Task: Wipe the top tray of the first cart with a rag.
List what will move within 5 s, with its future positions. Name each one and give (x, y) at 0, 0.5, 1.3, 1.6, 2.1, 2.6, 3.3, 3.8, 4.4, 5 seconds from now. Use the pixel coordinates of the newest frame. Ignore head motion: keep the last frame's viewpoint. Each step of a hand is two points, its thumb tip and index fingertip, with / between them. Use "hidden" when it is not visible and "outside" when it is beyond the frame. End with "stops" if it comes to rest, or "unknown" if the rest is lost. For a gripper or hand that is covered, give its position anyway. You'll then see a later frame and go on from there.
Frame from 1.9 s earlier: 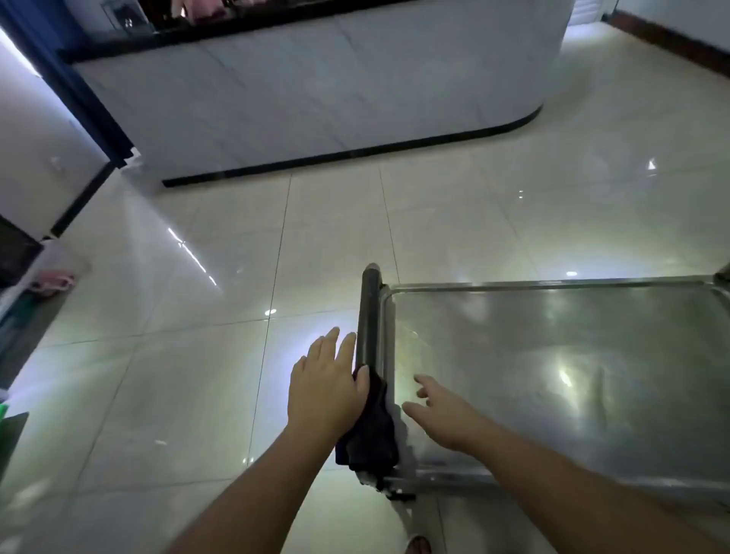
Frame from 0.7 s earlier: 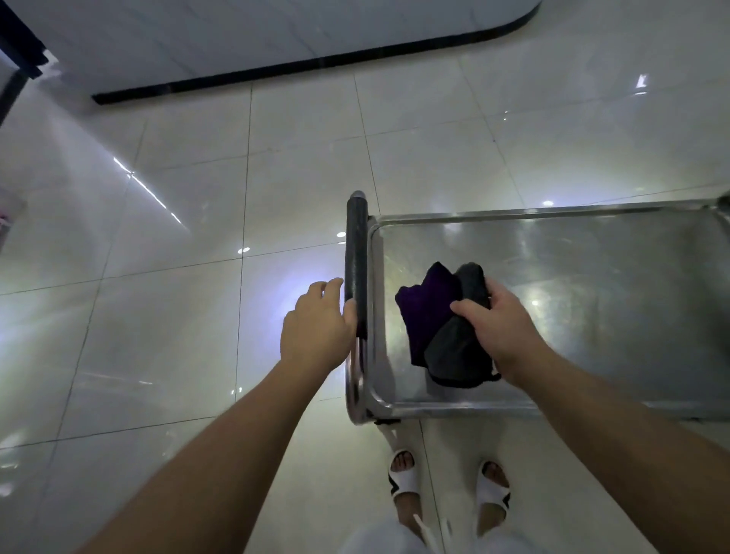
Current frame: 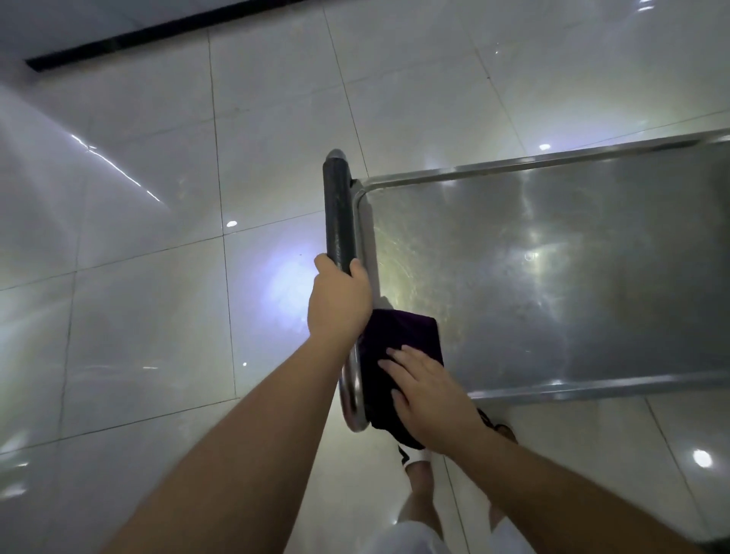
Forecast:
dark purple and grey rag: (401, 368) (392, 284) (456, 375) (453, 272) (492, 296) (529, 261) (634, 368) (589, 179) (651, 352) (483, 363)
right hand: (394, 394)/(383, 361) (360, 288)/(355, 256) (438, 403)/(420, 369) (428, 275)/(420, 249) (466, 306)/(453, 274) (504, 268)/(488, 244) (624, 393)/(592, 363) (568, 168)/(567, 142) (630, 364)/(630, 333) (461, 381)/(446, 342)

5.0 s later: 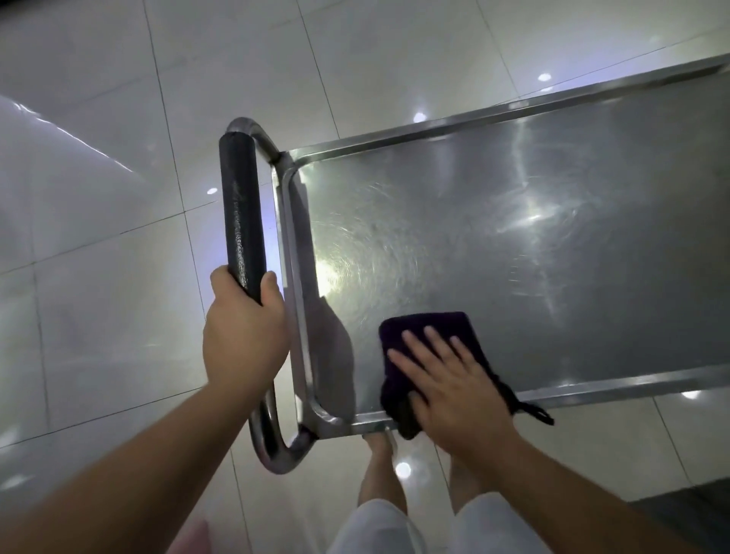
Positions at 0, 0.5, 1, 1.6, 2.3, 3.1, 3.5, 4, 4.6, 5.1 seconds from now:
dark purple and grey rag: (439, 372) (445, 307) (458, 263) (328, 271) (553, 147) (531, 149) (400, 300) (543, 348) (644, 333) (648, 332)
left hand: (268, 275)/(244, 276) (266, 273)/(240, 269) (267, 272)/(241, 270) (267, 271)/(247, 273) (268, 274)/(246, 271) (266, 271)/(244, 272) (262, 272)/(243, 277) (262, 273)/(244, 279) (273, 279)/(236, 240) (463, 331)/(445, 285)
right hand: (414, 394)/(396, 350) (415, 296)/(430, 255) (436, 256)/(436, 219) (301, 266)/(298, 228) (536, 128)/(573, 101) (510, 136)/(526, 102) (371, 302)/(367, 263) (512, 353)/(504, 307) (615, 327)/(615, 284) (613, 329)/(617, 284)

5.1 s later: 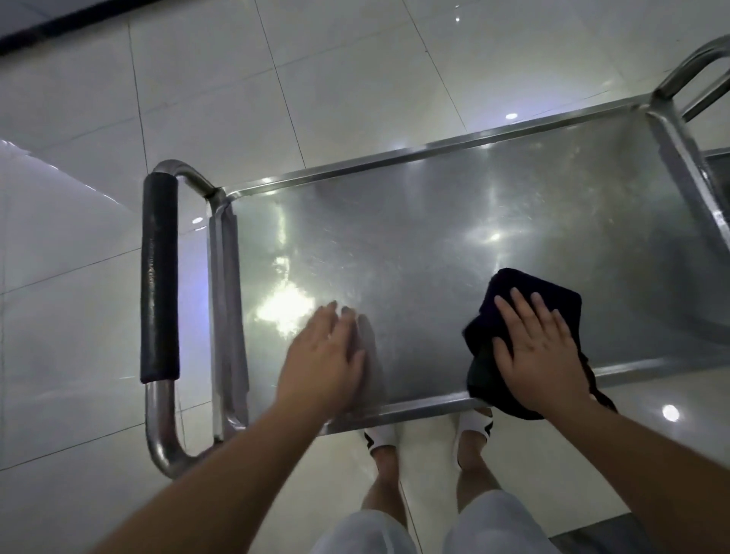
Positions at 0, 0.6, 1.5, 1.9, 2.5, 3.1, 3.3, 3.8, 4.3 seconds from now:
dark purple and grey rag: (528, 343) (534, 340) (523, 265) (661, 204) (583, 173) (420, 223) (481, 174) (658, 196) (673, 265)
left hand: (361, 344)/(348, 303) (428, 316)/(411, 281) stops
right hand: (500, 341)/(504, 301) (510, 345)/(499, 306) (498, 265)/(491, 233) (631, 193)/(653, 167) (562, 169)/(561, 141) (395, 237)/(379, 206) (458, 180)/(447, 149) (631, 189)/(636, 160) (644, 264)/(637, 227)

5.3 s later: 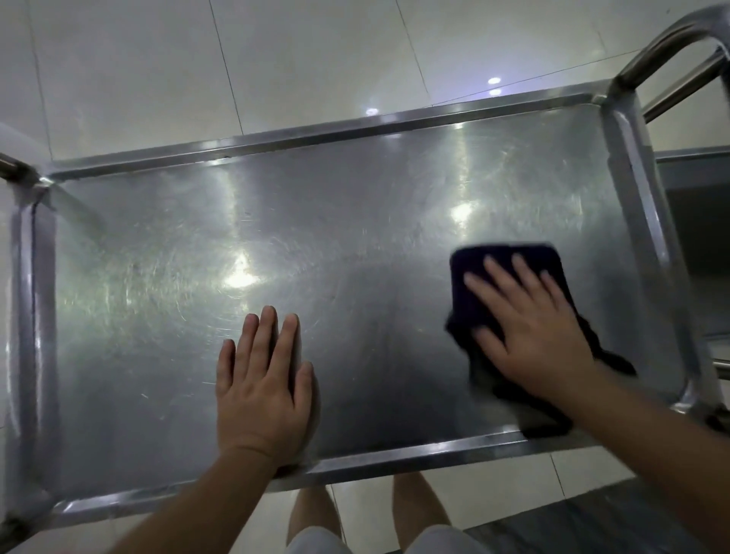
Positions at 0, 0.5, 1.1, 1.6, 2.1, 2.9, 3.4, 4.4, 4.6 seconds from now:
dark purple and grey rag: (519, 326) (462, 244) (379, 209) (382, 386) (650, 343) (386, 260) (617, 371) (373, 511) outside
left hand: (302, 365)/(285, 317) (301, 367)/(283, 318) (302, 364)/(283, 317) (300, 366)/(282, 317) (302, 364)/(284, 317) (301, 364)/(285, 318) (302, 363)/(284, 316) (212, 455)/(225, 393) (156, 498)/(174, 428)
right hand: (476, 326)/(472, 276) (415, 241)/(435, 188) (336, 202)/(341, 155) (345, 401)/(337, 344) (631, 325)/(653, 281) (346, 264)/(344, 215) (590, 341)/(623, 309) (364, 452)/(379, 465) (315, 498)/(335, 495)

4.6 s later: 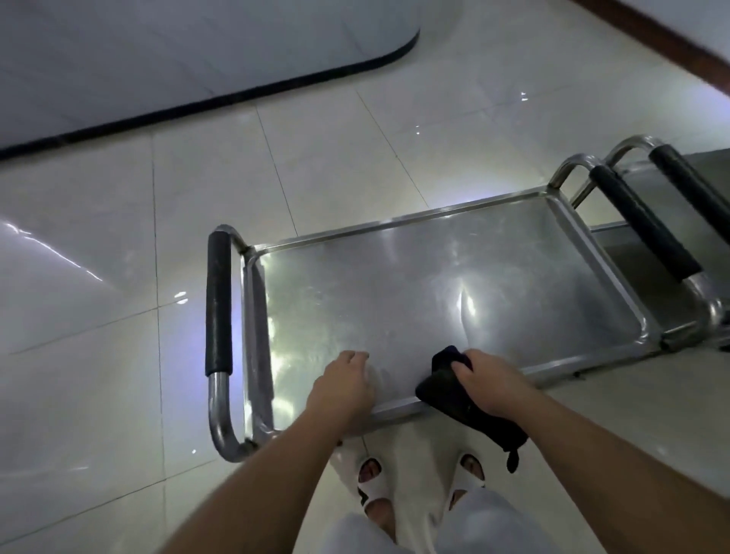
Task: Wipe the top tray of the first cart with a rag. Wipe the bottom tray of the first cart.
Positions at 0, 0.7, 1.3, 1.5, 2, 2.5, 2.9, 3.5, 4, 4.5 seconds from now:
dark purple and grey rag: (465, 397) (479, 524) outside outside (346, 480) (311, 440) (310, 434) (399, 373) (316, 418) (437, 392)
left hand: (368, 378)/(364, 351) outside/(359, 524) outside outside (286, 468)/(266, 454) (281, 434)/(284, 445) (281, 438)/(274, 453) (278, 436)/(271, 441) (280, 438)/(277, 445) (280, 437)/(279, 445)
right hand: (454, 359)/(460, 370) (458, 476)/(450, 476) (393, 527)/(383, 526) (361, 522)/(352, 527) (345, 458)/(340, 457) (312, 435)/(309, 417) (291, 431)/(286, 425) (387, 364)/(394, 344) (300, 417)/(295, 394) (423, 386)/(427, 365)

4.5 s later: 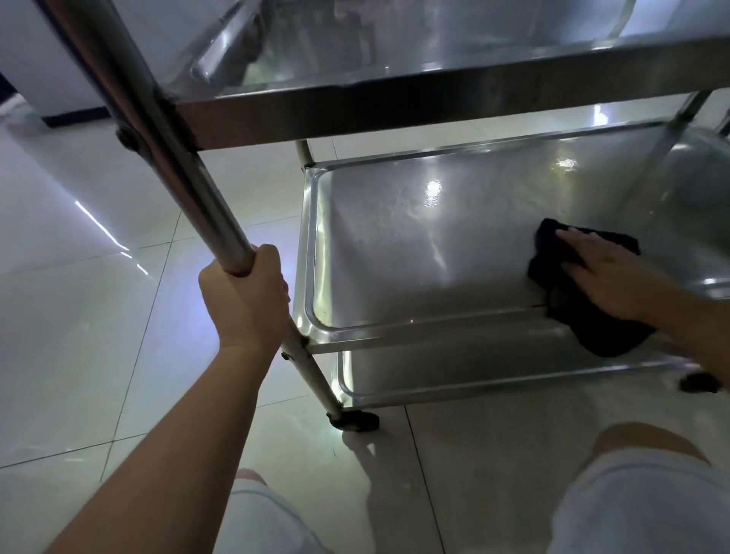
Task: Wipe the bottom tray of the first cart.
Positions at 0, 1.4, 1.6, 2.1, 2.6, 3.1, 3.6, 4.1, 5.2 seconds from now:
dark purple and grey rag: (591, 286) (574, 279) (589, 277) (589, 278) (590, 278) (705, 263) (673, 235) (668, 217) outside
left hand: (267, 260)/(261, 283) (269, 266)/(286, 280) (267, 262)/(269, 265) (369, 370)/(356, 400) (517, 281)/(498, 256) (522, 284)/(495, 252) (527, 283)/(497, 251) (530, 284)/(493, 254) (530, 284)/(493, 256)
right hand: (561, 267)/(564, 240) (542, 258)/(542, 230) (562, 257)/(559, 229) (562, 255)/(557, 226) (561, 260)/(552, 227) (675, 244)/(662, 213) (649, 214)/(646, 191) (644, 196)/(633, 173) outside

